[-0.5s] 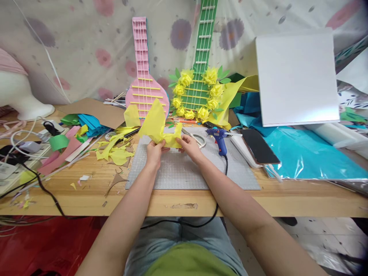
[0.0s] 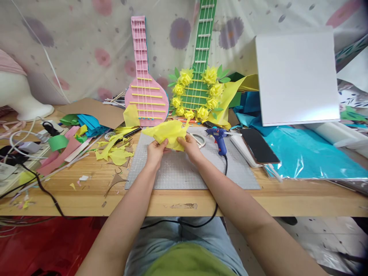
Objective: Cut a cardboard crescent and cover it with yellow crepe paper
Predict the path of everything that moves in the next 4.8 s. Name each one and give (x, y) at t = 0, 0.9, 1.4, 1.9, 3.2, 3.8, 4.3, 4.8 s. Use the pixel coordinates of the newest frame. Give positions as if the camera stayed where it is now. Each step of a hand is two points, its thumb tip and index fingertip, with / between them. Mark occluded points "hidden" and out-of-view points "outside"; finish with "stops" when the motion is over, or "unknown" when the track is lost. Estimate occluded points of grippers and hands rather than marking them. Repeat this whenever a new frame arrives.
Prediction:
yellow crepe paper piece with cardboard crescent: (167, 133) (157, 134) (165, 137) (163, 141) (174, 134) (172, 135) (172, 134) (168, 135)
left hand: (169, 138)/(168, 140) (162, 133)/(168, 133) (166, 141)/(166, 137) (159, 140)/(163, 137) (169, 141)/(167, 140) (152, 132)/(161, 136) (168, 142)/(166, 140) (166, 138)/(164, 137)
right hand: (176, 138)/(178, 137) (170, 151)/(167, 140) (177, 140)/(179, 142) (172, 140)/(173, 143) (184, 130)/(187, 134) (177, 136)/(180, 134) (180, 133)/(187, 137) (181, 132)/(184, 137)

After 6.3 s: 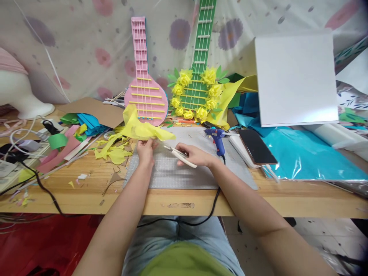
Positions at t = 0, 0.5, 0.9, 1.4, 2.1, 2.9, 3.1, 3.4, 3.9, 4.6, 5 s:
yellow crepe paper piece with cardboard crescent: (144, 130) (147, 134) (148, 131) (156, 134) (155, 134) (157, 133) (157, 132) (158, 130) (162, 130) (166, 132) (167, 132)
white-handled scissors: (179, 155) (182, 150) (186, 150) (186, 149) (186, 149) (186, 149) (189, 148) (195, 149) (194, 150) (191, 151) (191, 151)
left hand: (154, 137)/(148, 136) (158, 137)/(157, 135) (159, 136)/(157, 134) (166, 140)/(164, 136) (167, 139)/(164, 136) (167, 139)/(165, 136) (168, 138)/(163, 134) (168, 138)/(160, 135) (170, 141)/(162, 135) (174, 145)/(166, 137) (174, 144)/(167, 136)
right hand: (175, 164)/(177, 156) (177, 155)/(182, 158) (185, 156)/(190, 159) (184, 156)/(188, 157) (182, 156)/(188, 158) (182, 155)/(188, 156) (185, 154)/(190, 155) (191, 155)/(197, 157) (190, 157)/(196, 158) (187, 159)/(194, 159) (187, 159)/(192, 158)

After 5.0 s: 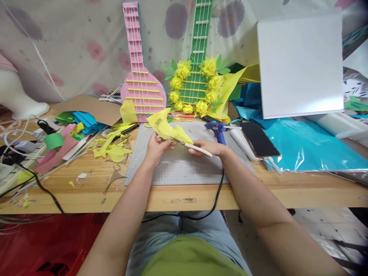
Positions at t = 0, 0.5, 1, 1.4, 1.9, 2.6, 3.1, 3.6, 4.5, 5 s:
yellow crepe paper piece with cardboard crescent: (167, 128) (167, 128) (167, 128) (171, 129) (171, 130) (171, 130) (173, 130) stops
left hand: (174, 140)/(166, 132) (175, 141)/(167, 133) (175, 142)/(166, 133) (171, 136)/(167, 140) (171, 136)/(167, 141) (172, 136)/(168, 141) (172, 137)/(170, 141) (173, 137)/(170, 142) (171, 135)/(167, 140) (170, 135)/(167, 140)
right hand: (188, 155)/(193, 153) (189, 155)/(196, 153) (190, 155)/(197, 154) (189, 155)/(196, 154) (187, 153)/(195, 153) (186, 154)/(195, 154) (186, 154)/(193, 154) (185, 154)/(193, 154) (186, 150)/(193, 156) (188, 148)/(189, 157)

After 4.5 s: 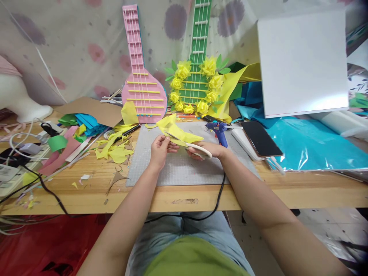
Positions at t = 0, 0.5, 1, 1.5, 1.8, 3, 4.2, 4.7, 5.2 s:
yellow crepe paper piece with cardboard crescent: (175, 131) (175, 132) (174, 131) (174, 131) (175, 131) (176, 132) (172, 145) (169, 146) (170, 148)
left hand: (172, 136)/(168, 141) (171, 136)/(168, 141) (170, 135)/(167, 140) (171, 136)/(169, 141) (173, 137)/(170, 142) (174, 137)/(170, 142) (164, 136)/(161, 138) (161, 134)/(158, 133) (163, 135)/(161, 135)
right hand: (187, 151)/(194, 156) (189, 148)/(191, 158) (186, 151)/(190, 158) (186, 148)/(190, 157) (191, 148)/(193, 158) (189, 149)/(193, 158) (184, 148)/(189, 136) (184, 152)/(189, 148) (186, 152)/(194, 153)

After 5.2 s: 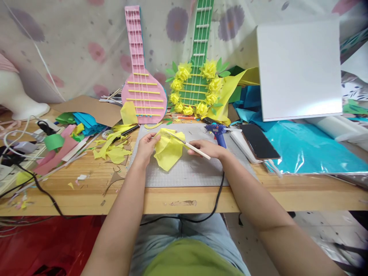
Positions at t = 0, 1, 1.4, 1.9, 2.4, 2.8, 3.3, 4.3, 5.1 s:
left hand: (163, 136)/(160, 135) (168, 138)/(164, 139) (168, 138)/(163, 140) (169, 139)/(165, 141) (169, 139)/(165, 141) (169, 139)/(165, 141) (167, 139)/(164, 139) (168, 140)/(167, 139) (173, 135)/(173, 134)

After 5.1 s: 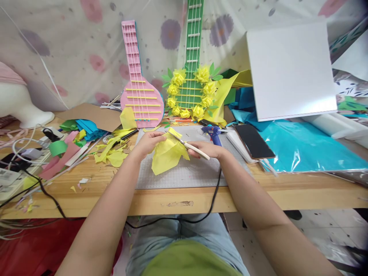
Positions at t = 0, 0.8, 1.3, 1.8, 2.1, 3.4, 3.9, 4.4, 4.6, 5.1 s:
yellow crepe paper piece with cardboard crescent: (169, 153) (168, 152) (164, 153) (164, 153) (165, 155) (163, 158) (163, 159) (164, 147) (161, 137) (175, 133)
white-handled scissors: (189, 146) (187, 146) (188, 146) (186, 148) (186, 147) (186, 149) (186, 149) (188, 137) (187, 137) (196, 132)
left hand: (169, 138)/(169, 137) (167, 138)/(168, 137) (167, 138)/(169, 139) (168, 140)/(169, 140) (169, 140)/(171, 141) (167, 144)/(167, 146) (168, 144)/(166, 146) (158, 140)/(157, 139) (156, 138)/(159, 137) (166, 140)/(164, 139)
right hand: (186, 153)/(190, 154) (184, 152)/(188, 153) (185, 154)/(190, 154) (183, 155)/(190, 154) (183, 153)/(189, 154) (184, 158)/(188, 155) (184, 158)/(188, 156) (183, 142)/(188, 144) (179, 142)/(183, 145) (181, 138)/(189, 137)

